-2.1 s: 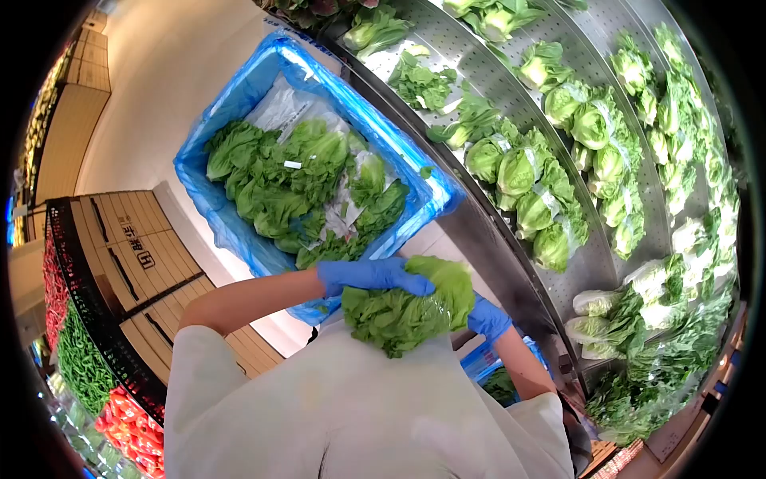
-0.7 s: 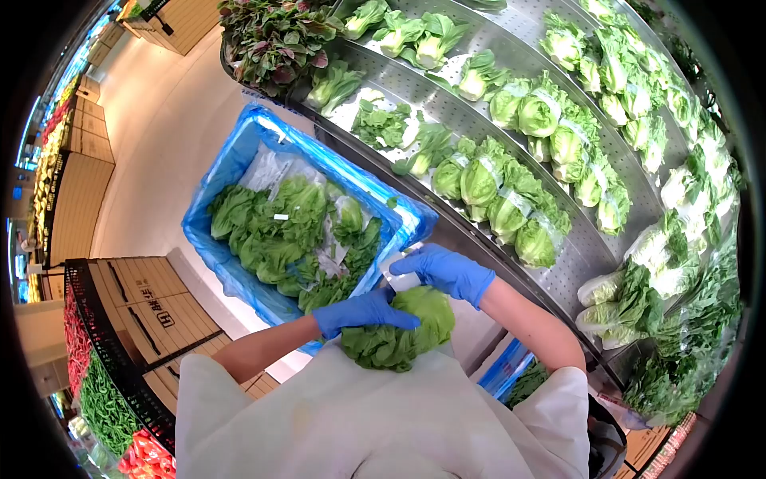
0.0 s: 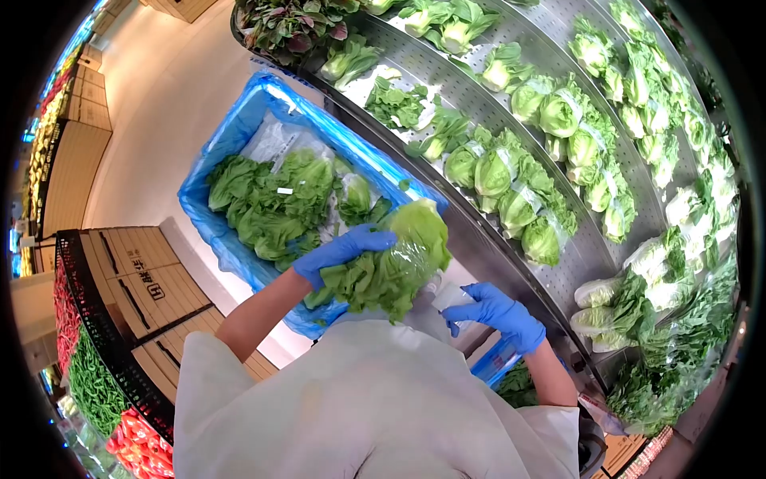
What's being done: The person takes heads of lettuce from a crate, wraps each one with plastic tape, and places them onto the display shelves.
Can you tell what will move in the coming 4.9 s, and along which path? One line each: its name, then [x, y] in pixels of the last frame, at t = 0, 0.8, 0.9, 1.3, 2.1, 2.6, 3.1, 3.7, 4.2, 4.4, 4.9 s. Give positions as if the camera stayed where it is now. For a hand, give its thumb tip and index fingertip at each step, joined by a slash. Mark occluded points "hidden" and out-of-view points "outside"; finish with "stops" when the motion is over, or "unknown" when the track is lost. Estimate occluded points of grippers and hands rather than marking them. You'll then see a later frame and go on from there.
green lettuce head: [393, 261] [428, 337] [424, 336] [425, 333] [414, 257] [436, 318] [420, 275] [429, 245] [422, 257] [424, 271] [453, 289]
roll of clear tape: [452, 298] [439, 232] [443, 230] [444, 231] [464, 301] [446, 257] [438, 225] [487, 248] [482, 253] [479, 265] [511, 291]
left hand: [395, 242]/[410, 240] [445, 335]/[442, 305] [441, 336]/[437, 305] [433, 330]/[419, 291] [414, 242]/[425, 241] [445, 301]/[452, 293] [437, 260]/[445, 237] [412, 240]/[421, 221] [414, 215]/[430, 226] [415, 228]/[435, 242] [446, 233]/[481, 257]
right hand: [449, 315]/[442, 312] [441, 251]/[425, 233] [442, 248]/[427, 228] [445, 254]/[431, 226] [464, 329]/[450, 297] [458, 280]/[443, 254] [458, 257]/[434, 223] [477, 255]/[483, 235] [476, 257]/[481, 238] [472, 266]/[481, 247] [504, 287]/[506, 278]

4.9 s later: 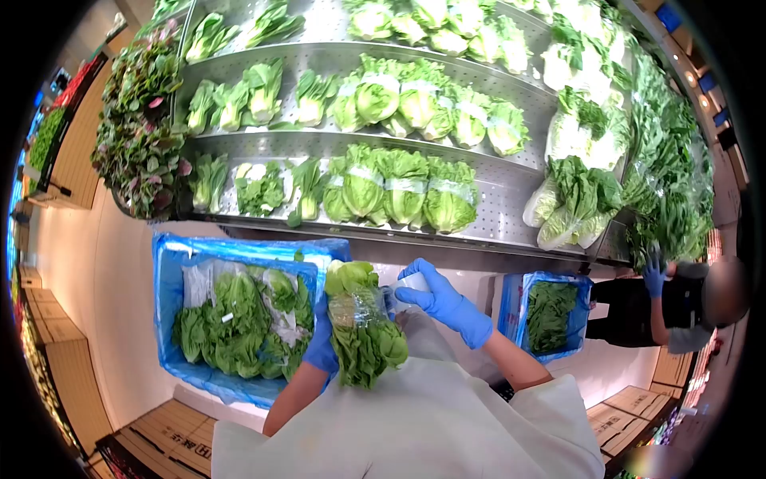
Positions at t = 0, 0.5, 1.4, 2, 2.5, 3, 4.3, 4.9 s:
green lettuce head: [360, 321] [404, 292] [446, 238] [458, 65] [455, 92] [393, 85] stops
roll of clear tape: [410, 289] [438, 267] [534, 181] [516, 213] [529, 223] [508, 221] [298, 317] [250, 330]
green lettuce head: [280, 293] [280, 293] [280, 293] [280, 293] [280, 293] [280, 293] [280, 293] [236, 322]
left hand: [320, 284]/[369, 279] [382, 254]/[411, 252] [449, 170]/[482, 177] [497, 77]/[512, 68] [455, 96]/[483, 103] [401, 142]/[409, 126] [250, 300]/[230, 288] [230, 334]/[206, 316]
right hand: [397, 292]/[400, 280] [433, 261]/[426, 266] [542, 171]/[518, 169] [529, 207]/[515, 201] [543, 219]/[530, 212] [521, 209]/[502, 207] [290, 302]/[290, 307] [239, 334]/[231, 300]

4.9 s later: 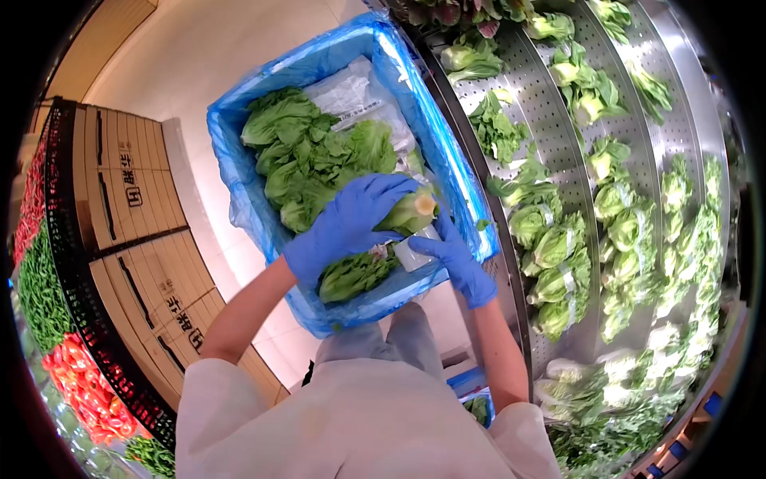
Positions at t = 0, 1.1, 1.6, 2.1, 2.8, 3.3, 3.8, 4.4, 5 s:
roll of clear tape: [416, 249] [425, 239] [431, 255] [445, 243] [405, 239] [438, 268] [476, 268] [538, 301] [566, 334]
large green lettuce head: [279, 121] [282, 120] [275, 111] [355, 142] [375, 237] [360, 229] [420, 236] [489, 257] [526, 280]
left hand: [392, 225]/[407, 184] [258, 118]/[249, 143] [281, 111]/[248, 125] [354, 174]/[338, 129] [372, 253]/[353, 210] [345, 242]/[341, 200] [429, 276]/[394, 193] [504, 291]/[479, 215] [540, 316]/[528, 241]
right hand: [409, 243]/[425, 193] [432, 219]/[426, 217] [439, 237]/[432, 234] [447, 230]/[441, 183] [407, 219]/[396, 218] [467, 251]/[440, 212] [462, 270]/[480, 249] [538, 303]/[548, 287] [556, 340]/[571, 325]

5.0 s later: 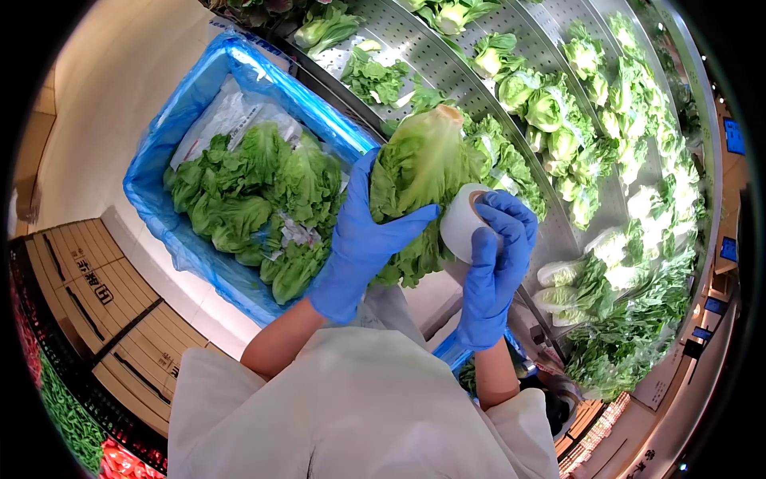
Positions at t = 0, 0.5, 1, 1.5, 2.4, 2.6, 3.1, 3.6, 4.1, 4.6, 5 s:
roll of clear tape: [472, 223] [491, 231] [496, 231] [484, 236] [504, 258] [502, 260] [492, 279] [530, 309] [502, 275] [525, 259] [519, 308]
large green lettuce head: [419, 192] [437, 194] [442, 199] [435, 201] [446, 224] [448, 224] [417, 250] [427, 272] [465, 341] [483, 355] [483, 356]
left hand: [437, 217]/[388, 151] [452, 224]/[404, 156] [452, 214]/[414, 154] [451, 227]/[403, 164] [463, 262]/[413, 183] [461, 255]/[410, 185] [411, 227]/[406, 185] [409, 238]/[420, 235] [472, 317]/[484, 287] [497, 348]/[497, 313] [503, 333]/[502, 307]
right hand: [462, 233]/[474, 210] [462, 241]/[483, 221] [468, 262]/[504, 231] [442, 270]/[490, 244] [461, 290]/[506, 269] [462, 290]/[509, 266] [500, 286]/[492, 275] [537, 324]/[521, 310] [505, 307]/[486, 288] [526, 287]/[507, 263] [523, 345]/[509, 328]

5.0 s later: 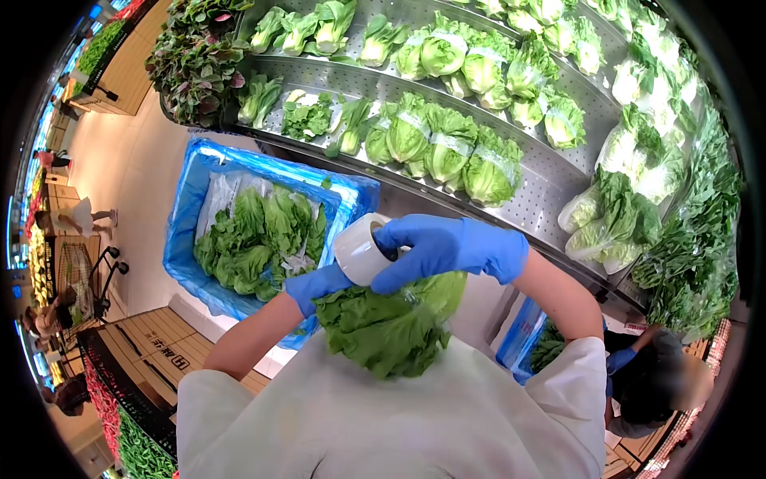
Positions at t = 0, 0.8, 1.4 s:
roll of clear tape: [365, 249] [465, 273] hidden
large green lettuce head: [389, 317] [386, 258] [424, 293]
left hand: [396, 286]/[408, 260] [376, 229]/[397, 213] [425, 279]/[440, 240]
right hand: [382, 289]/[381, 276] [462, 303]/[459, 276] [475, 278]/[449, 249]

